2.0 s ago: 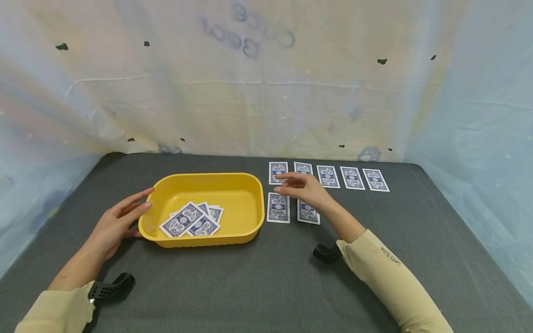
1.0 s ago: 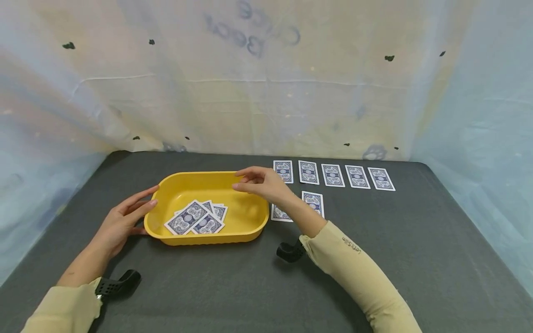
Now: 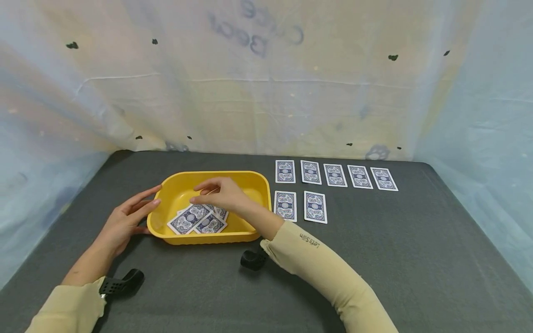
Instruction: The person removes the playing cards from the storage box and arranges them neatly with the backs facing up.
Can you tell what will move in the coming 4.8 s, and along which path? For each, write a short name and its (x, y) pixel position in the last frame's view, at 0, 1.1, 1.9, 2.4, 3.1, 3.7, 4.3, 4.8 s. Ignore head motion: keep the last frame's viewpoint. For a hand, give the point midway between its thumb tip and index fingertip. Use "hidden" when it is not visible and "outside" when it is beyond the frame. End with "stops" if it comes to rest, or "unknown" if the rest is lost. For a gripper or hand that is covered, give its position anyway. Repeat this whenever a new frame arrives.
blue-backed playing card: (190, 218) (190, 218) (200, 215) (206, 214) (211, 213) (221, 210) (235, 201) (250, 199)
right hand: (188, 196) (181, 216) (195, 212) (199, 204) (207, 201) (219, 199) (235, 191) (252, 188)

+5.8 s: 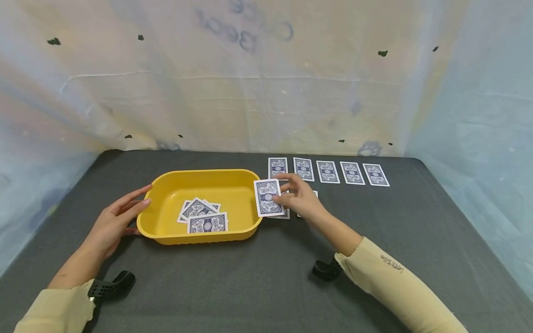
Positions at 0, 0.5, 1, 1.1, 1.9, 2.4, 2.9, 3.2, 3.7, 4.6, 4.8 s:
blue-backed playing card: (269, 198) (288, 198) (305, 200) (310, 201) (334, 204) (338, 205) (339, 205) (338, 206) stops
right hand: (271, 188) (291, 190) (309, 192) (313, 192) (335, 197) (338, 200) (340, 197) (341, 198) (342, 198) (299, 182) (290, 180)

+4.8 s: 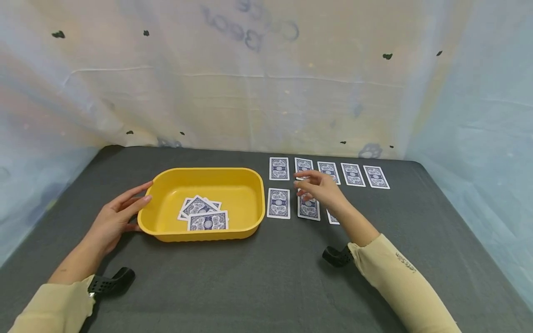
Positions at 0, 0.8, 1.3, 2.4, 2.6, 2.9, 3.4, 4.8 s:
blue-backed playing card: (208, 222) (208, 222) (208, 222) (208, 222) (208, 222) (208, 223) (209, 220) (208, 199)
right hand: (292, 180) (251, 178) (224, 180) (204, 208) (204, 212) (205, 216) (205, 216) (205, 189)

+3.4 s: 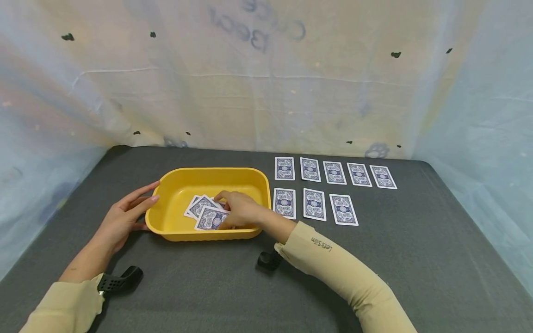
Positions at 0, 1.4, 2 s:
blue-backed playing card: (215, 220) (214, 199) (225, 190)
right hand: (211, 216) (211, 189) (223, 181)

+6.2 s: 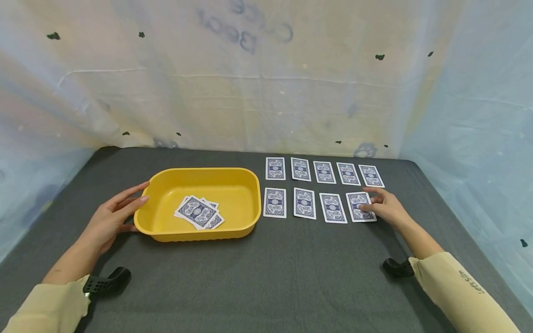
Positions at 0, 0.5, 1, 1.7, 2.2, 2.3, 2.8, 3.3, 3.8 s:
right hand: (359, 198) (359, 201) (359, 202) (339, 192) (319, 189) (315, 188) (293, 182) (267, 175) (242, 172)

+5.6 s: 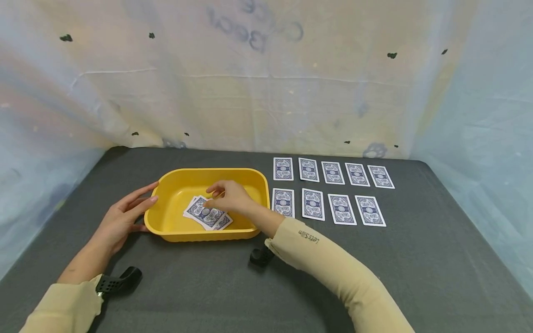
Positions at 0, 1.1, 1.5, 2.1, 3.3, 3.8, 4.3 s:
blue-backed playing card: (206, 212) (208, 210) (210, 209) (207, 195) (234, 193) (253, 194) (271, 196)
right hand: (201, 200) (205, 209) (208, 204) (212, 188) (237, 185) (256, 185) (273, 188)

